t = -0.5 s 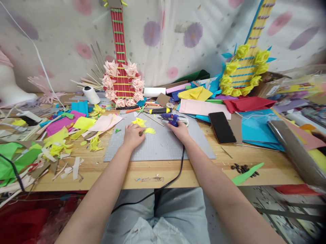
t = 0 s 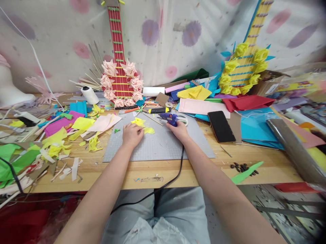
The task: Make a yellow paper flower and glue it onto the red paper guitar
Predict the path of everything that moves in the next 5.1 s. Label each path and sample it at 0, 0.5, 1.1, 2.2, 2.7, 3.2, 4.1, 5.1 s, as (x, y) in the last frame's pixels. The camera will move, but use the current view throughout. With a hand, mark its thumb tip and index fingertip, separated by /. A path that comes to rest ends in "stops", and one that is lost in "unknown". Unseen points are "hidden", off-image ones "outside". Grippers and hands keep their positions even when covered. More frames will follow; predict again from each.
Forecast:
blue hot glue gun: (171, 119) (165, 124) (165, 123) (163, 124) (161, 125) (163, 125) (172, 119) (171, 120)
yellow paper petal: (143, 130) (139, 127) (140, 127) (141, 127) (141, 127) (141, 127) (132, 121) (128, 121)
left hand: (142, 130)/(143, 131) (138, 127)/(137, 127) (140, 126)/(137, 124) (142, 127)/(140, 125) (141, 126)/(139, 125) (141, 126)/(139, 125) (131, 124)/(128, 122) (130, 122)/(126, 123)
right hand: (166, 123)/(168, 124) (161, 129)/(164, 133) (160, 128)/(161, 130) (158, 129)/(158, 127) (157, 130)/(157, 129) (157, 130)/(158, 129) (165, 123)/(168, 128) (165, 123)/(169, 128)

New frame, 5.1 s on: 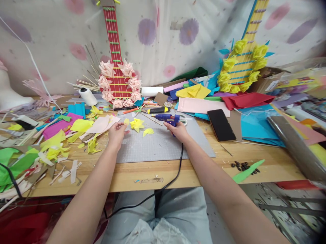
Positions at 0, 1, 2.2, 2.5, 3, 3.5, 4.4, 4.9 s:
yellow paper flower: (137, 125) (137, 125) (137, 125) (137, 125) (138, 124) (138, 123) (140, 119) (141, 122)
left hand: (128, 123)/(125, 124) (132, 125)/(125, 122) (130, 125)/(125, 124) (135, 124)/(129, 119) (136, 124)/(132, 120) (137, 122)/(133, 120) (136, 118)/(135, 114) (132, 114)/(132, 112)

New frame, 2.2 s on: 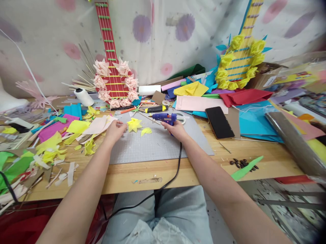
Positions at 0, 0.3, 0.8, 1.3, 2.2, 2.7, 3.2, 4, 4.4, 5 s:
blue hot glue gun: (168, 118) (168, 118) (168, 118) (168, 118) (169, 117) (169, 117) (169, 117) (171, 116) (170, 116) (162, 123)
yellow paper flower: (134, 125) (134, 125) (135, 124) (135, 123) (138, 119) (138, 122) (139, 122) (144, 118) stops
left hand: (128, 125)/(123, 124) (133, 124)/(126, 119) (133, 124)/(130, 120) (135, 122)/(131, 120) (134, 118)/(133, 114) (129, 114)/(129, 112) (134, 118)/(131, 112) (141, 127)/(140, 126) (143, 132)/(141, 132) (140, 129)/(135, 126)
right hand: (161, 122)/(165, 127) (161, 122)/(165, 127) (161, 122)/(165, 127) (162, 121)/(166, 127) (162, 121)/(165, 125) (162, 121)/(165, 125) (162, 120)/(165, 125) (164, 119)/(167, 125) (163, 120)/(166, 125) (157, 129)/(158, 129)

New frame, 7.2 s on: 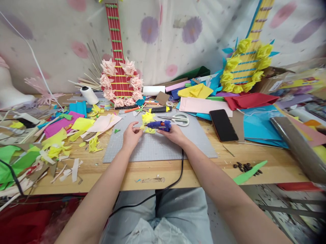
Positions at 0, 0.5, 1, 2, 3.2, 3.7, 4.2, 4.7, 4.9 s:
blue hot glue gun: (162, 125) (162, 126) (174, 117) (179, 116) stops
yellow paper petal: (143, 127) (142, 128) (142, 126) (138, 122) (144, 117) stops
left hand: (143, 130)/(139, 123) (143, 130)/(139, 123) (142, 128)/(136, 124) (139, 126)/(136, 123) (147, 117)/(142, 117) stops
right hand: (158, 131)/(158, 130) (157, 132)/(157, 131) (167, 120)/(169, 126) (174, 115)/(174, 122) (174, 116)/(172, 122) stops

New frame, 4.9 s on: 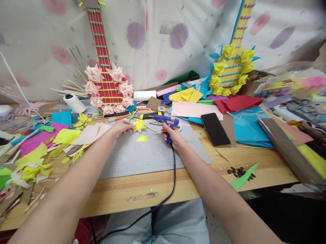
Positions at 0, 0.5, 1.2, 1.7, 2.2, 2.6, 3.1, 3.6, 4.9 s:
left hand: (138, 127)/(132, 126) (138, 127)/(131, 124) (137, 126)/(132, 122) (139, 124)/(137, 119) (137, 124)/(135, 120) (137, 125)/(135, 121) (138, 126)/(136, 121) (138, 126)/(136, 121) (139, 136)/(136, 136)
right hand: (164, 124)/(163, 130) (164, 124)/(163, 130) (164, 123)/(163, 130) (160, 121)/(159, 124) (163, 122)/(163, 124) (163, 122)/(164, 125) stops

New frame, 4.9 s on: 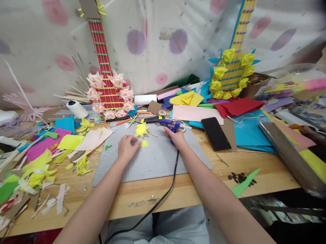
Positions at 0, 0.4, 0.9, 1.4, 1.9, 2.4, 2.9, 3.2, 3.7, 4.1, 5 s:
blue hot glue gun: (171, 125) (170, 126) (167, 127) (161, 131) (162, 132) (161, 132) (157, 136) (154, 137) stops
yellow paper petal: (143, 143) (140, 143) (140, 144) (140, 144) (139, 145) (139, 143) (134, 139) stops
left hand: (140, 141)/(137, 141) (141, 144)/(138, 141) (140, 145)/(137, 143) (139, 145)/(136, 144) (137, 142)/(135, 142) (137, 144)/(136, 145) (133, 141)/(136, 142) stops
right hand: (165, 128)/(166, 131) (164, 129)/(165, 130) (160, 131)/(161, 132) (155, 137)/(157, 136) (155, 137)/(156, 136) (155, 137)/(156, 136) (151, 142)/(151, 139) (149, 144)/(149, 139) stops

